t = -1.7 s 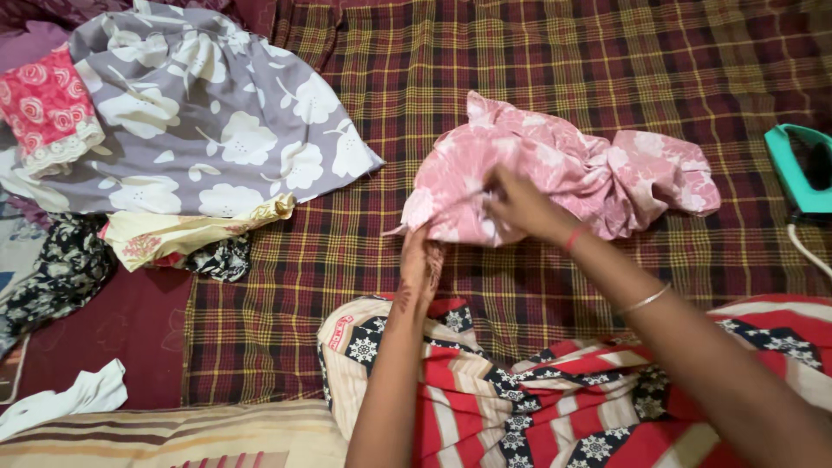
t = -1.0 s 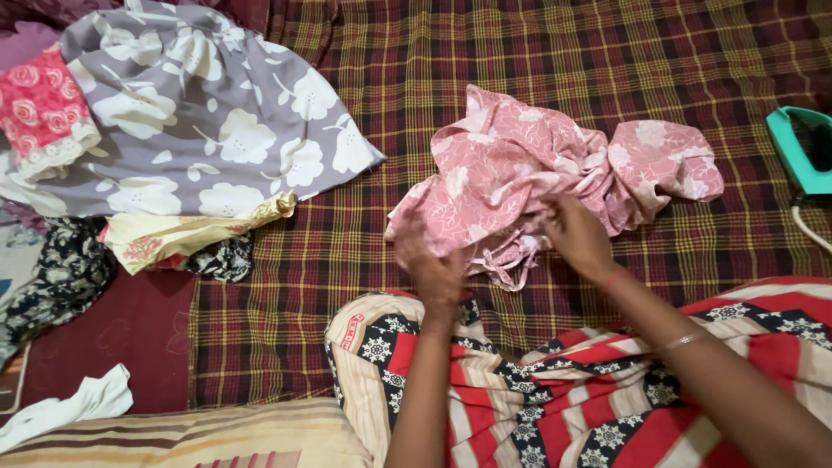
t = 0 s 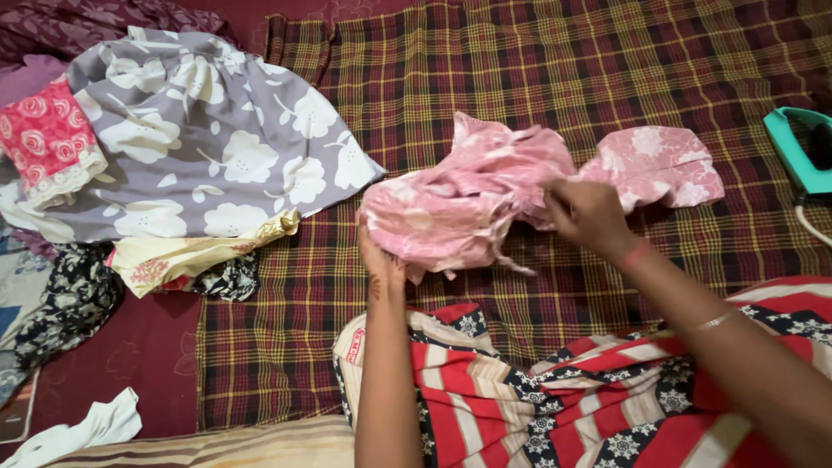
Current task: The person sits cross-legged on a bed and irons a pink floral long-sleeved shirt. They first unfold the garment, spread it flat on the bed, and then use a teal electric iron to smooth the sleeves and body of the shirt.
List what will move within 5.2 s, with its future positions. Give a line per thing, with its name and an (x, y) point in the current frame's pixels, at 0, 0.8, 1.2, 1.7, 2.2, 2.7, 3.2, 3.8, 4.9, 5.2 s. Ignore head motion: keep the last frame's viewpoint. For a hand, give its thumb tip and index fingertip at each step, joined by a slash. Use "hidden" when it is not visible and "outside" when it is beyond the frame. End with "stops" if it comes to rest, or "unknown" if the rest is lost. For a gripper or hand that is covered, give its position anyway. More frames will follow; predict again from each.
pink floral long-sleeved shirt: (514, 189) (524, 190) (520, 193) (533, 188) (563, 184) (576, 202) (560, 192) (571, 190) (546, 196) (546, 198)
left hand: (359, 217)/(381, 205) (434, 244)/(433, 228) (424, 238)/(435, 235) (362, 173)/(337, 167) (538, 201)/(527, 168) (480, 169)/(502, 156) (564, 228)/(559, 207) (571, 241)/(574, 213) (545, 249)/(550, 236) (539, 246)/(549, 224)
right hand: (540, 205)/(546, 200) (472, 236)/(474, 223) (502, 233)/(497, 208) (644, 147)/(647, 159) (672, 137)/(644, 153) (669, 168)/(652, 176) (667, 168)/(661, 173) (591, 248)/(589, 238) (544, 252)/(539, 247) (550, 246)/(547, 233)

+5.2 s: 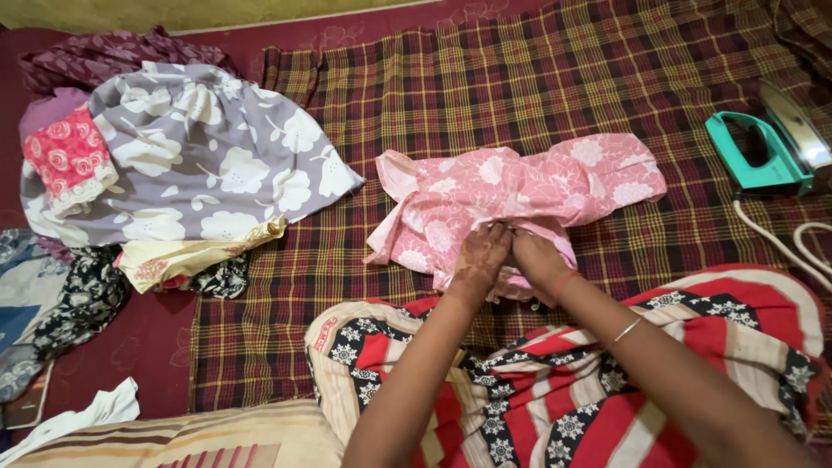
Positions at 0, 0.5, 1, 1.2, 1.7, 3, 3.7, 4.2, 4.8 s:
pink floral long-sleeved shirt: (504, 204) (512, 206) (511, 197) (504, 200) (525, 198) (516, 204) (501, 212) (493, 217) (490, 223)
left hand: (498, 248)/(507, 227) (485, 238)/(500, 210) (486, 220)/(457, 172) (495, 238)/(481, 191) (465, 238)/(475, 201) (550, 172)/(538, 203) (546, 214)/(551, 177) (547, 235)/(536, 173) (515, 226)/(492, 168)
right hand: (510, 248)/(509, 237) (533, 233)/(540, 228) (588, 157)/(592, 158) (585, 135)/(592, 147) (686, 68)/(682, 74) (620, 174)/(627, 181) (580, 203)/(559, 169) (551, 207)/(562, 182) (531, 199)/(527, 191)

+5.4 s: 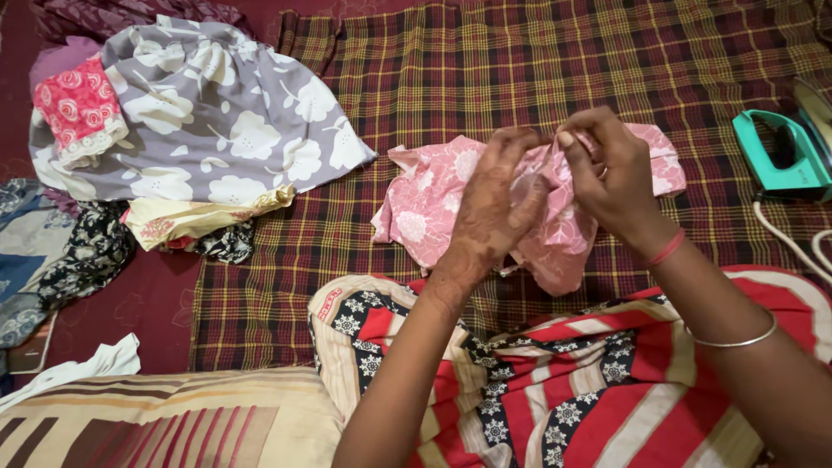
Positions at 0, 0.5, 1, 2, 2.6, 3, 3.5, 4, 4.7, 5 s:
pink floral long-sleeved shirt: (507, 198) (511, 197) (524, 194) (527, 196) (524, 193) (522, 198) (521, 191) (529, 202) (529, 200) (525, 191)
left hand: (549, 180)/(538, 147) (539, 173)/(543, 162) (541, 181)/(541, 164) (510, 153)/(506, 154) (485, 145)/(486, 158) (477, 148)/(480, 165) (581, 232)/(552, 182) (505, 154)/(505, 136) (504, 160)/(511, 145) (570, 207)/(557, 152)
right hand: (566, 136)/(569, 129) (575, 138)/(577, 134) (564, 167)/(569, 142) (565, 164)/(571, 160) (554, 181)/(573, 177) (609, 181)/(621, 182) (631, 164)/(635, 168) (594, 174)/(605, 180) (607, 150)/(600, 160) (601, 147)/(585, 154)

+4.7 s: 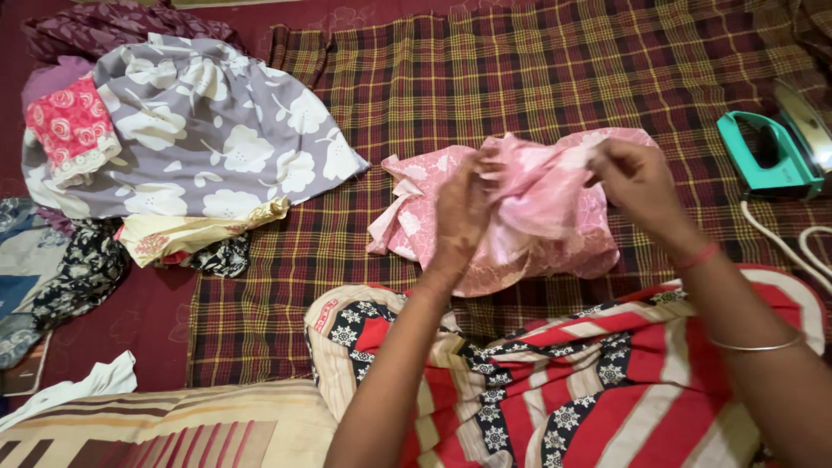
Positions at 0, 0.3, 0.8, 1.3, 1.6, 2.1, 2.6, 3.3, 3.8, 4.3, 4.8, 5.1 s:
pink floral long-sleeved shirt: (520, 205) (516, 197) (515, 200) (486, 195) (501, 206) (513, 215) (503, 128) (506, 147) (497, 170) (497, 157) (493, 142) (499, 120)
left hand: (494, 167)/(501, 153) (559, 211)/(545, 159) (455, 130)/(448, 122) (327, 139)/(340, 147) (375, 177)/(337, 167) (513, 237)/(504, 204) (364, 80)/(365, 73) (365, 191)/(351, 168) (481, 272)/(470, 234) (377, 194)/(375, 187) (420, 205)/(412, 174) (362, 161)/(363, 121)
right hand: (593, 155)/(587, 165) (587, 152)/(573, 160) (546, 213)/(544, 178) (613, 163)/(612, 156) (593, 185)/(598, 161) (596, 198)/(593, 194) (657, 54)/(655, 48) (619, 145)/(621, 148) (633, 204)/(633, 192) (690, 186)/(686, 183) (572, 193)/(572, 171) (622, 107)/(615, 79)

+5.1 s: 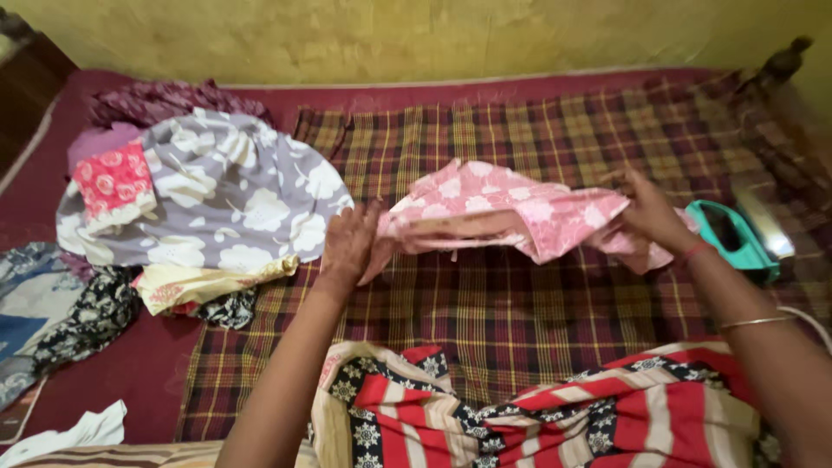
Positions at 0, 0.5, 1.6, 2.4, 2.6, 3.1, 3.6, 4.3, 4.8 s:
pink floral long-sleeved shirt: (501, 211) (524, 162) (509, 153) (461, 28) (475, 74) (477, 210) (476, 230) (479, 251) (481, 245)
left hand: (373, 237)/(378, 202) (351, 34)/(325, 28) (312, 8)/(309, 13) outside (333, 66)/(330, 38) (404, 316)/(399, 317) (421, 352)/(405, 352) (383, 183)/(374, 196) (375, 145)/(381, 144)
right hand: (611, 209)/(603, 184) (686, 60)/(669, 57) outside outside (749, 32)/(738, 33) (626, 295)/(627, 291) (606, 342)/(622, 333) (556, 166)/(559, 179) (535, 130)/(550, 129)

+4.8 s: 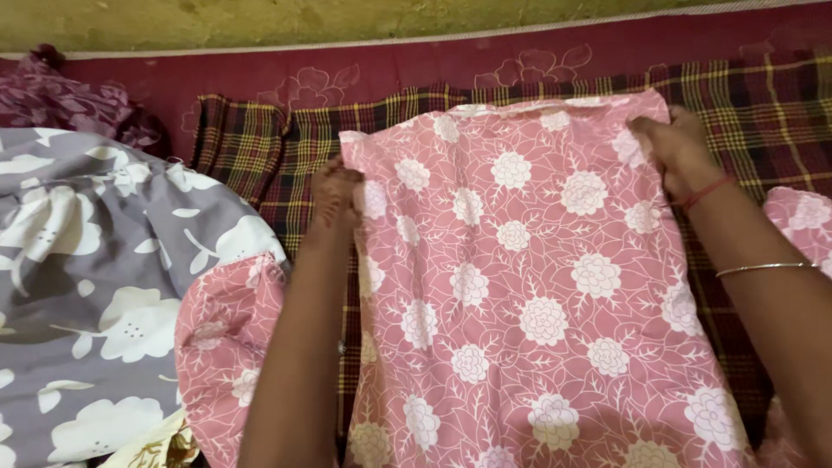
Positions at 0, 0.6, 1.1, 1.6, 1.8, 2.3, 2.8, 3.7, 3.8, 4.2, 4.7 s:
pink floral long-sleeved shirt: (520, 306) (533, 313) (532, 318) (543, 320) (544, 327) (519, 312) stops
left hand: (338, 154)/(347, 152) (362, 162)/(345, 158) (323, 137)/(330, 144) (391, 157)/(359, 132) (492, 315)/(477, 261) (467, 377)/(445, 328) (479, 463)/(443, 412) outside/(616, 462) outside outside outside
right hand: (628, 123)/(652, 113) (644, 106)/(651, 114) (645, 100)/(656, 115) unknown

